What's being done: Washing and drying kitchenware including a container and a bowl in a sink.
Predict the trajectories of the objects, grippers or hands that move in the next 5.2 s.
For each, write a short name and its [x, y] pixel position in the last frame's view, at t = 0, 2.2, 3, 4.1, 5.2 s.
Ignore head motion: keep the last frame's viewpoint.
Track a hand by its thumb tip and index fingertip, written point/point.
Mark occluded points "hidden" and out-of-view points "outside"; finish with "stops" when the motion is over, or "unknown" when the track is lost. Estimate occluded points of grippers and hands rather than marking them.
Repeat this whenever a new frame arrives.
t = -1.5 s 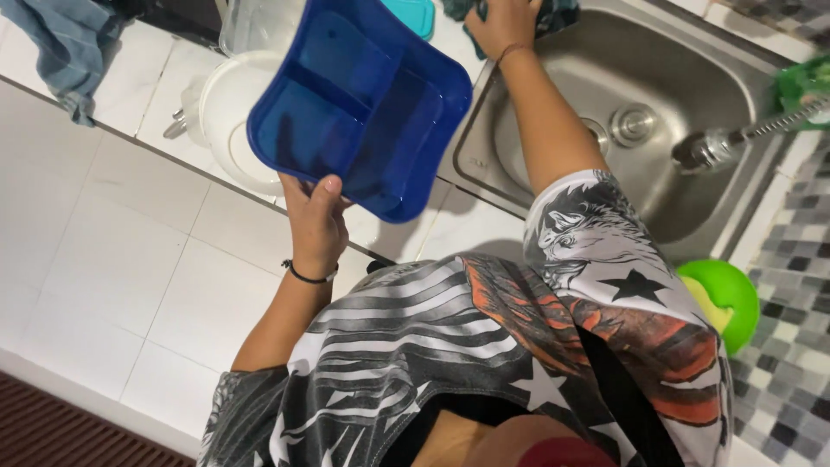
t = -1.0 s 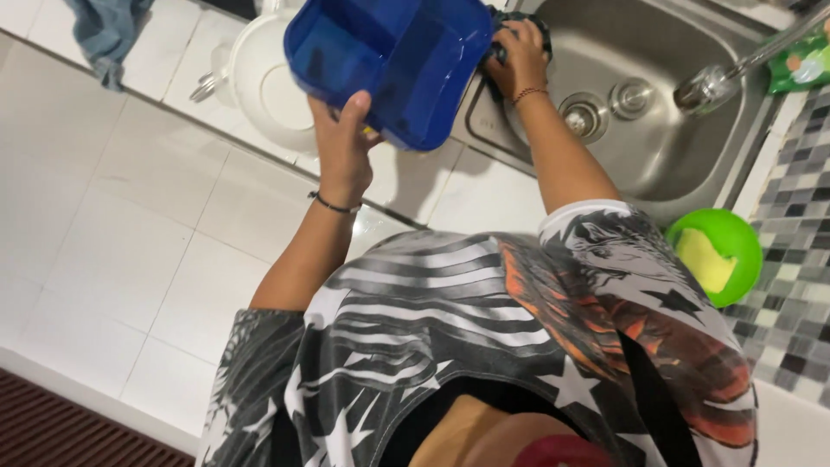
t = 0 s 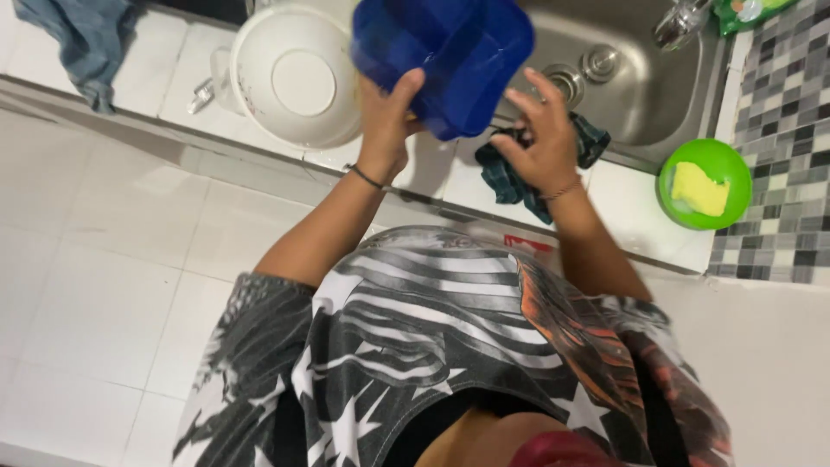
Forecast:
blue divided plastic container: [441, 58] hidden hidden outside hidden
dark green plaid cloth: [534, 162] [525, 146] [619, 178] [499, 252] outside
left hand: [417, 70]/[387, 42] [418, 146]/[426, 107] [501, 239]/[505, 210] [467, 258]/[464, 231] [269, 331]/[257, 296]
right hand: [494, 136]/[508, 98] outside [564, 172]/[582, 161] [495, 205]/[505, 181] [347, 177]/[351, 140]

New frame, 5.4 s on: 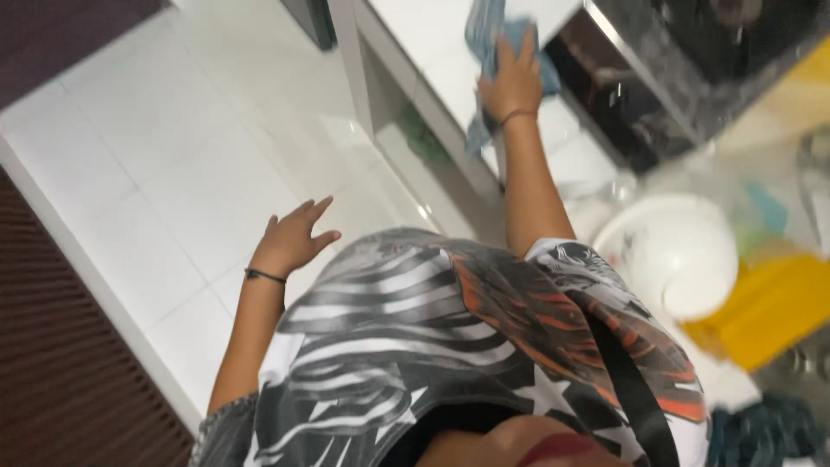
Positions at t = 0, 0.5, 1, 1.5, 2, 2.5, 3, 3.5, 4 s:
dark green plaid cloth: [765, 435] [765, 435] [765, 435] [765, 435] [765, 435] [765, 435] [562, 121] [557, 113] [450, 56]
light blue cloth: [508, 67] [465, 41] [415, 131] [379, 69] [455, 144] [505, 150] [496, 197] [485, 154] [429, 139]
left hand: [339, 232]/[329, 194] [357, 209]/[345, 170] [380, 173]/[381, 160] [377, 153]/[428, 189] [461, 145]/[486, 169] [472, 164]/[486, 181] [455, 230]/[470, 225] [470, 187]/[477, 188] [420, 184]/[426, 189]
right hand: [481, 68]/[501, 26] [499, 59]/[480, 41] [407, 166]/[422, 103] [416, 157]/[443, 120] [439, 210]/[464, 200] [520, 189]/[544, 183] [543, 167]/[553, 157] [528, 165]/[545, 152] [433, 119]/[440, 85]

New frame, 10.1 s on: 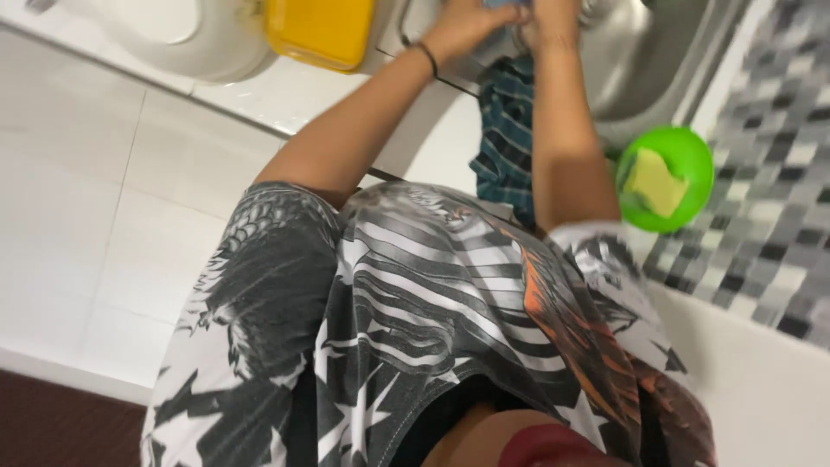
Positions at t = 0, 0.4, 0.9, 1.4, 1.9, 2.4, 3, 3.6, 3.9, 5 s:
light blue cloth: hidden [499, 160] [250, 214] [202, 240] [184, 232] [252, 182] [303, 221] [316, 208] [317, 212] [307, 211]
clear plastic container: hidden hidden hidden [534, 267] [534, 267] [534, 267] [534, 267] [534, 267] [534, 267] [566, 267]

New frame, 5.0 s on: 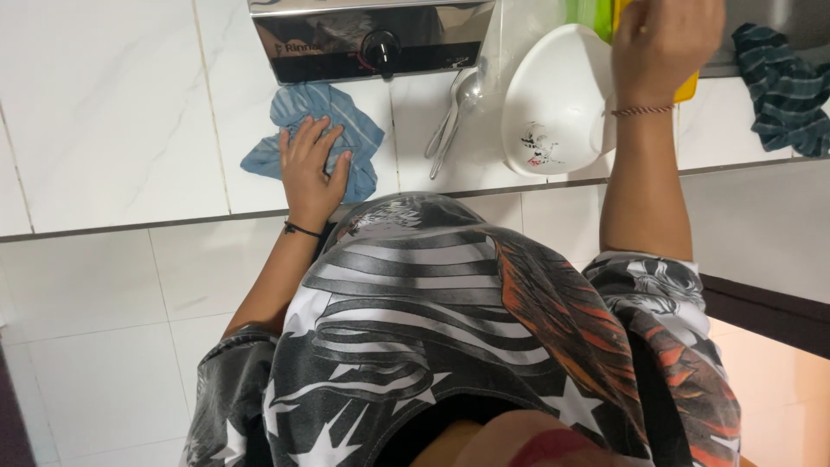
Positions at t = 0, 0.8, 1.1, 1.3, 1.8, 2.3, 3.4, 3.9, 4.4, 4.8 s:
light blue cloth: [318, 143] [372, 152] [407, 129] [447, 116] [366, 122] [384, 114] [379, 123] [381, 145] [390, 137] [396, 138]
clear plastic container: [542, 18] [359, 122] [314, 111] [330, 105] [334, 104] [344, 103] [339, 98] [347, 109] [359, 105] [364, 105]
left hand: [347, 154]/[340, 130] [324, 178]/[267, 89] [308, 120]/[247, 89] [328, 114]/[282, 83] [349, 128]/[305, 82] [360, 126]/[309, 82] [353, 124]/[306, 80] [363, 98]/[331, 78] unknown
right hand: [651, 5]/outside [460, 107]/[475, 96] [405, 103]/[410, 95] [415, 128]/[403, 113] [347, 122]/[339, 103] [342, 136]/[342, 121] [359, 132]/[348, 97] [372, 127]/[358, 103] [382, 123]/[366, 95] [379, 124]/[366, 96]

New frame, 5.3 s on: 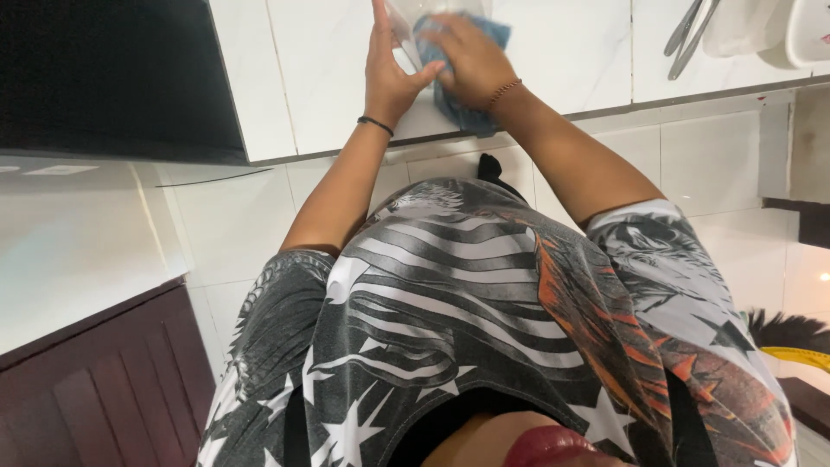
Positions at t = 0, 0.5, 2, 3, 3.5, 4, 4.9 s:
light blue cloth: [464, 71] [456, 98] [474, 64] hidden hidden [423, 35] [424, 30]
clear plastic container: [434, 29] [440, 30] [422, 46] [404, 41] [421, 49] [416, 44] [417, 40]
left hand: [445, 65]/outside [439, 51]/outside [450, 39]/outside [381, 44]/[365, 6] [409, 43]/[401, 17] [433, 78]/[422, 70] [435, 77]/[422, 76]

